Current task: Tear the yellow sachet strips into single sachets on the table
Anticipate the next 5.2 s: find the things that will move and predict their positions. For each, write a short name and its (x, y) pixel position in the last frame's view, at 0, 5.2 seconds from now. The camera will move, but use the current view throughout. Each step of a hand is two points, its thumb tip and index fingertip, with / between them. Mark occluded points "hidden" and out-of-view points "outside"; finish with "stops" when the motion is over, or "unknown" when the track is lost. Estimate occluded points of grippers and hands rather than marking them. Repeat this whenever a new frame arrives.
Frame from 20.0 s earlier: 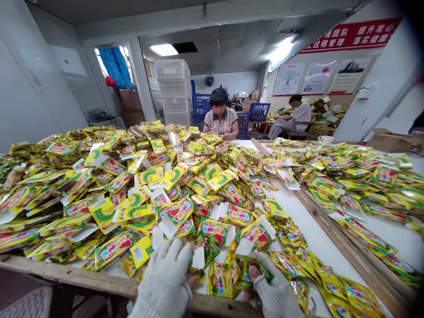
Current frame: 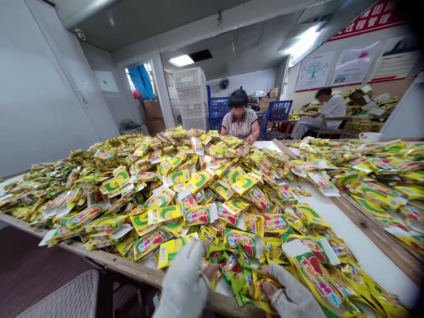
left hand: (200, 263)/(201, 244) (230, 278)/(228, 288)

